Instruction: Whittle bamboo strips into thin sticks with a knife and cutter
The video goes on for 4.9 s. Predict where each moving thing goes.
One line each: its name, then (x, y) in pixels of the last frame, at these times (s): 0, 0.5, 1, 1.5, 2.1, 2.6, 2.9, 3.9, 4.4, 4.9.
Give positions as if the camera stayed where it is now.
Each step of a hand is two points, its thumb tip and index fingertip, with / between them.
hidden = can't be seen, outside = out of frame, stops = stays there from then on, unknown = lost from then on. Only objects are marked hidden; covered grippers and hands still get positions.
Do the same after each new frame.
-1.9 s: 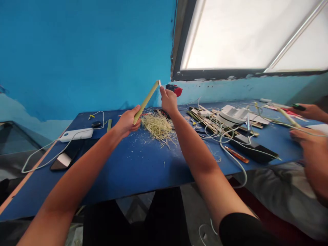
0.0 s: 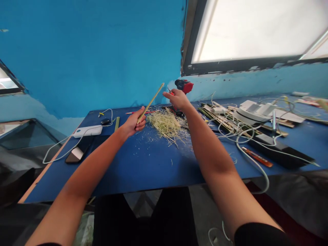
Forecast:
flat bamboo strip: (150, 104) (152, 101) (146, 95) (133, 94) (134, 96) (142, 94) (137, 95) (155, 96) (146, 93) (135, 95)
red utility knife: (173, 94) (163, 98) (174, 97) (150, 104) (144, 112) (150, 102) (144, 108) (170, 89) (176, 89) (151, 98)
left hand: (144, 107)/(138, 121) (146, 111)/(148, 118) (138, 106)/(137, 114) (130, 102)/(133, 107) (122, 88)/(140, 100) (121, 91)/(144, 101) (123, 87)/(141, 100) (147, 103)/(150, 112) (139, 105)/(142, 107) (150, 111)/(148, 112)
right hand: (162, 91)/(170, 97) (154, 88)/(156, 94) (166, 93)/(168, 93) (142, 102)/(153, 108) (135, 113)/(147, 116) (142, 100)/(153, 107) (136, 107)/(147, 114) (165, 83)/(169, 97) (166, 87)/(170, 94) (141, 101)/(143, 103)

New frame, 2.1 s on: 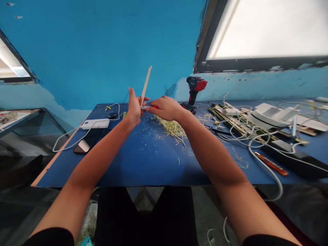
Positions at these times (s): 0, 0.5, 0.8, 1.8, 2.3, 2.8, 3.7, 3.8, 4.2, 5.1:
flat bamboo strip: (145, 91) (153, 88) (148, 89) (167, 91) (158, 88) (146, 90) (154, 77) (155, 74) (161, 64) (167, 60)
red utility knife: (154, 108) (161, 98) (154, 104) (182, 86) (189, 85) (162, 94) (176, 82) (164, 92) (158, 88) (168, 81)
left hand: (134, 82)/(150, 95) (132, 84)/(154, 97) (135, 80)/(151, 95) (158, 98)/(161, 108) (149, 101)/(153, 103) (160, 107)/(158, 108) unknown
right hand: (145, 108)/(157, 112) (153, 95)/(163, 104) (147, 102)/(156, 110) (178, 79)/(180, 94) (179, 83)/(182, 91) (152, 96)/(153, 98) (163, 81)/(165, 76) (156, 85)/(158, 80) (152, 85)/(154, 96) (162, 75)/(167, 90)

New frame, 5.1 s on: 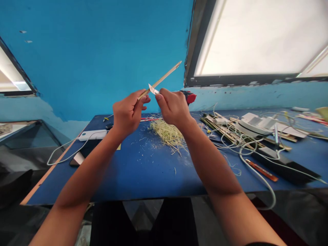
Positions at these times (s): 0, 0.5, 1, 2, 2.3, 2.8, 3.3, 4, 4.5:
flat bamboo strip: (158, 82) (159, 89) (153, 92) (153, 96) (149, 99) (143, 108) (148, 85) (147, 98) (148, 105)
red utility knife: (161, 97) (178, 87) (161, 99) (176, 97) (179, 96) (180, 115) (172, 98) (159, 103) (161, 105)
left hand: (145, 98)/(149, 91) (144, 101)/(149, 95) (143, 104)/(146, 97) (142, 101)/(144, 99) (141, 102)/(143, 102) (136, 100)/(136, 102) (135, 97)/(129, 100) (147, 107)/(149, 96) (149, 107)/(154, 101)
right hand: (155, 93)/(160, 104) (176, 83)/(175, 96) (156, 93)/(163, 106) (173, 93)/(174, 103) (172, 96)/(175, 100) (178, 119)/(179, 116) (164, 80)/(162, 93) (150, 98)/(155, 106) (152, 101)/(160, 107)

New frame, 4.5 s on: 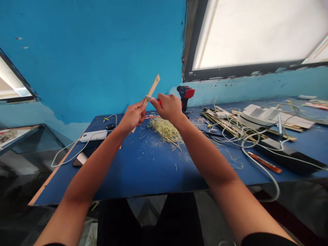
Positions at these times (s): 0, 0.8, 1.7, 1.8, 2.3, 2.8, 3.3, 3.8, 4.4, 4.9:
flat bamboo strip: (146, 103) (148, 115) (140, 108) (141, 107) (141, 105) (148, 106) (142, 113) (143, 115) (140, 141) (137, 154)
red utility knife: (158, 103) (169, 99) (154, 108) (153, 110) (154, 105) (168, 97) (175, 106) (172, 102) (156, 105) (156, 138)
left hand: (146, 105)/(151, 98) (149, 113)/(154, 111) (139, 112)/(142, 114) (137, 112)/(142, 111) (137, 113)/(144, 106) (144, 113)/(144, 118) (140, 118)/(139, 112) (143, 119)/(146, 119) (143, 141)/(148, 136) (141, 145)/(143, 143)
right hand: (149, 98)/(158, 104) (161, 95)/(168, 103) (148, 106)/(155, 111) (146, 108)/(153, 113) (147, 104)/(155, 111) (162, 93)/(167, 103) (166, 104)/(175, 107) (160, 101)/(164, 103) (155, 114)/(155, 111) (155, 142)/(149, 133)

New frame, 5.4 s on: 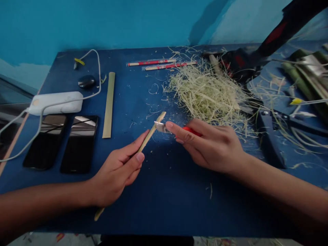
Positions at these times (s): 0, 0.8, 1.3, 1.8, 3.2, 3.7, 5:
flat bamboo strip: (134, 159) (132, 161) (135, 163) (131, 159) (135, 167) (134, 167) (138, 167)
red utility knife: (184, 131) (200, 110) (180, 137) (181, 121) (229, 96) (180, 146) (170, 163)
left hand: (150, 151)/(150, 131) (149, 151)/(148, 129) (149, 159)/(147, 134) (146, 146)/(148, 128) (147, 161)/(153, 146) (144, 162)/(146, 139) (139, 164)/(147, 141)
right hand: (185, 135)/(165, 124) (203, 116)/(182, 92) (180, 141)/(159, 125) (177, 125)/(161, 114) (227, 99)/(208, 78) (178, 151)/(158, 137) (165, 166)/(163, 159)

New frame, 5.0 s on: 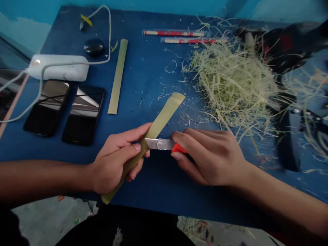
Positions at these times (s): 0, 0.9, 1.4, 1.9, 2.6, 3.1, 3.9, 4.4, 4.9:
red utility knife: (178, 147) (199, 128) (179, 146) (199, 126) (185, 141) (183, 143) (178, 149) (176, 150) (174, 151)
left hand: (146, 143)/(155, 122) (147, 145)/(157, 127) (146, 144)/(154, 124) (148, 143)/(157, 127) (147, 145)/(155, 127) (148, 146)/(157, 127) (150, 142)/(157, 128) (150, 143)/(158, 129) (147, 142)/(156, 128)
right hand: (174, 149)/(171, 142) (189, 128)/(188, 123) (176, 149)/(170, 140) (193, 126)/(189, 121) (183, 143)/(176, 134) (179, 147)/(172, 137) (174, 153)/(168, 141) (173, 154)/(166, 142) (172, 155)/(166, 142)

